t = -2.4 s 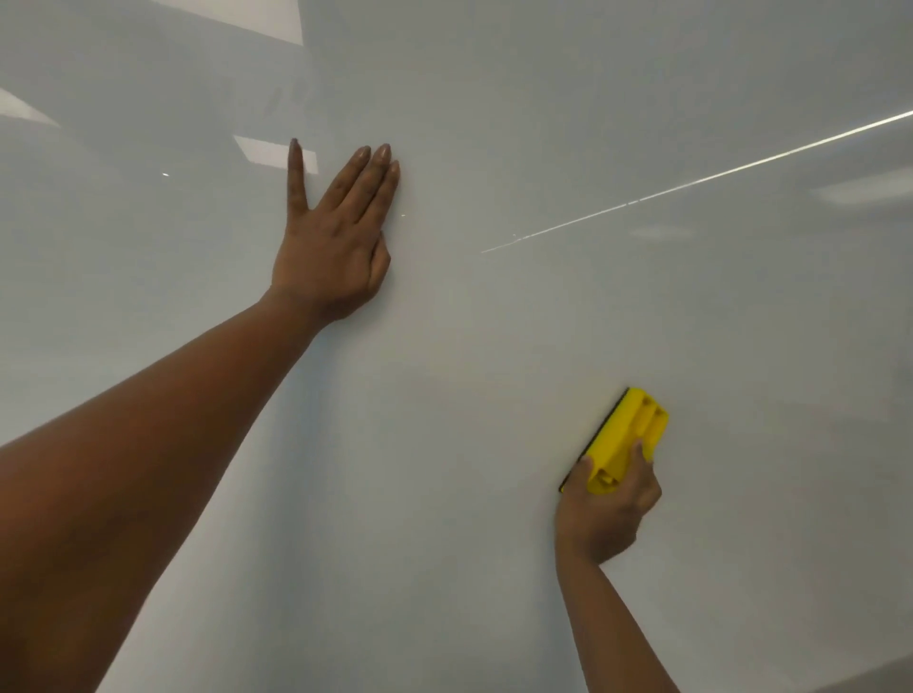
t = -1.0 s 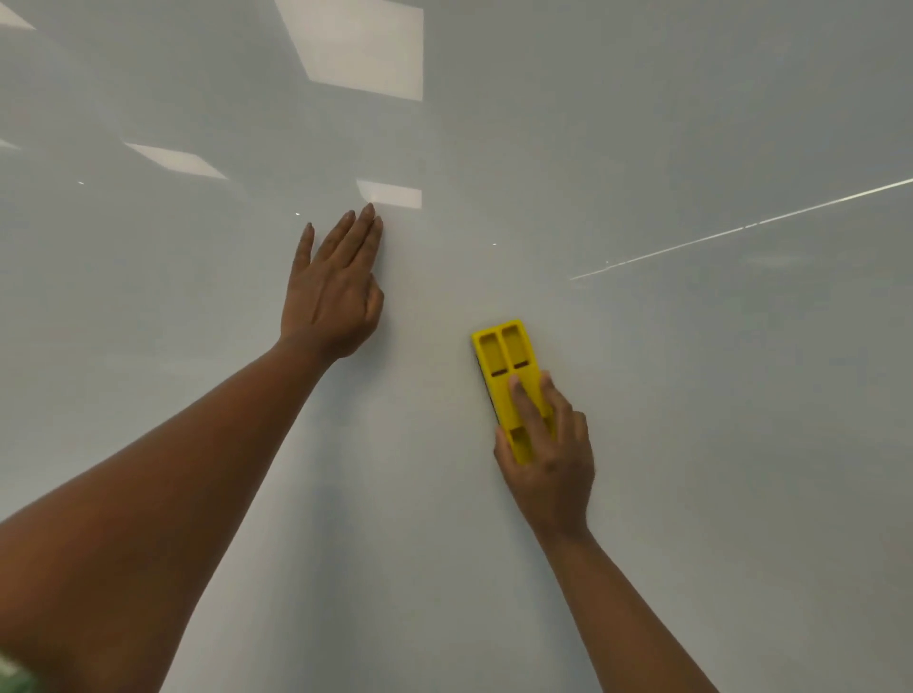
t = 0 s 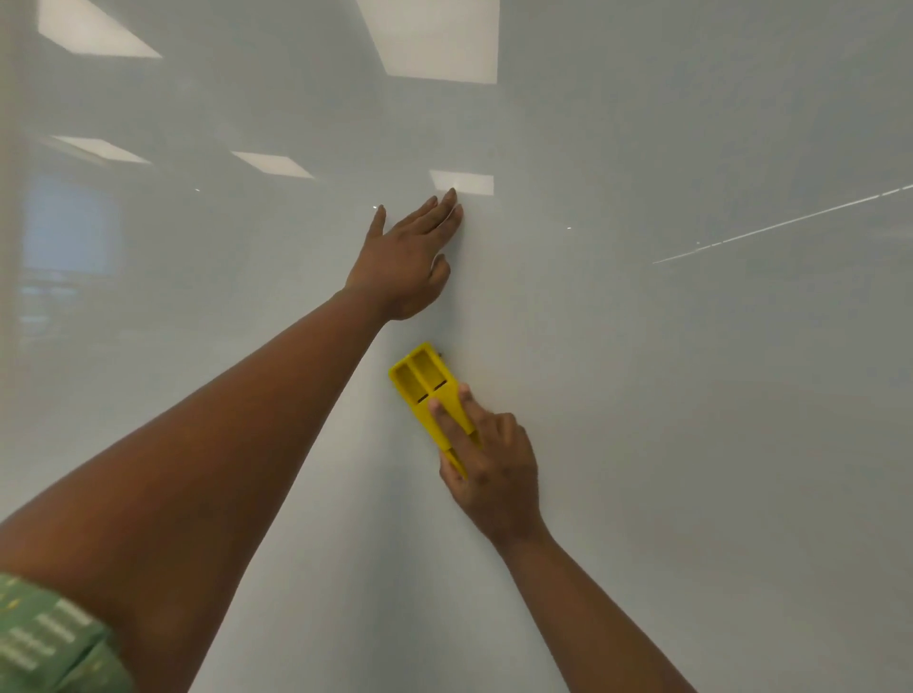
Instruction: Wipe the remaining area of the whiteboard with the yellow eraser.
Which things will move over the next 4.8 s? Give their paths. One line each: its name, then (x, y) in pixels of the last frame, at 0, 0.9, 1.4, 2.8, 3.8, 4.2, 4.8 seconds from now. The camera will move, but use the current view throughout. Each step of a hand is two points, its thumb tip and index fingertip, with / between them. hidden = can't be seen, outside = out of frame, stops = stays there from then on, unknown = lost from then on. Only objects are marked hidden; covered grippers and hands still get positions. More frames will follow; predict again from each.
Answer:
yellow whiteboard eraser: (438, 406) (561, 312) (605, 236) (797, 128) (568, 144) (873, 120) outside
left hand: (439, 250)/(457, 198) (377, 275)/(363, 215) (370, 274)/(362, 213) (393, 249)/(386, 194) (419, 257)/(409, 211) (483, 255)/(472, 205) (486, 251)/(475, 200)
right hand: (445, 450)/(433, 401) (560, 343)/(558, 298) (594, 280)/(610, 222) (750, 179)/(831, 118) (589, 211)/(587, 135) (840, 178)/(903, 99) outside

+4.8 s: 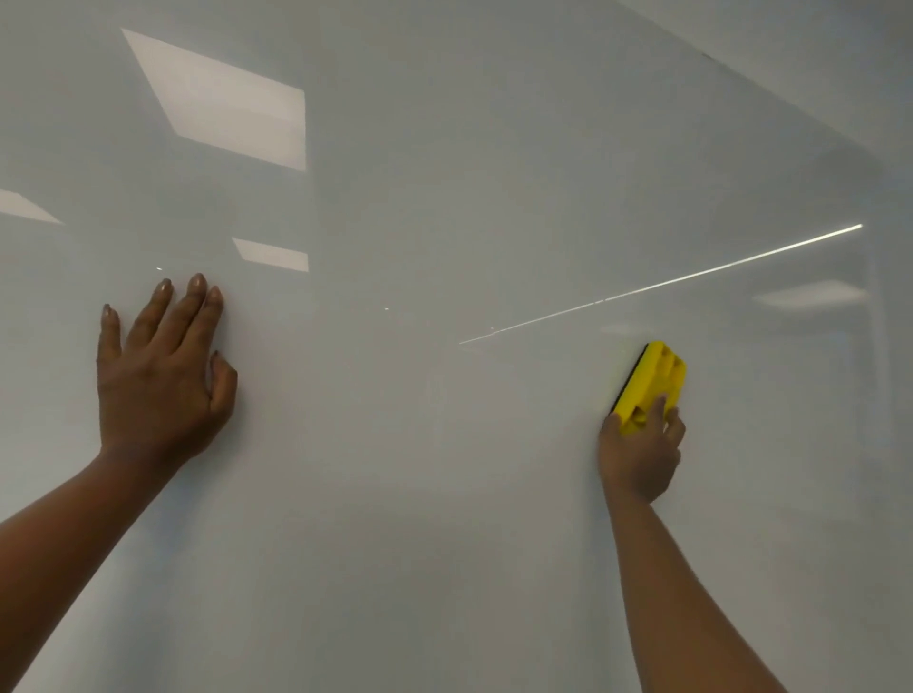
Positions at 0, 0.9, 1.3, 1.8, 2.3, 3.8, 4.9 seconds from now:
yellow whiteboard eraser: (646, 393) (590, 519) (443, 474) (218, 603) outside outside outside
left hand: (221, 356)/(213, 295) (240, 366)/(213, 294) (228, 353)/(212, 292) (208, 380)/(207, 314) (126, 495)/(157, 412) (123, 590)/(122, 503) (127, 587)/(123, 505)
right hand: (617, 417)/(664, 397) (545, 544)/(592, 525) (400, 523)/(441, 474) (242, 691)/(224, 609) outside/(246, 656) outside outside

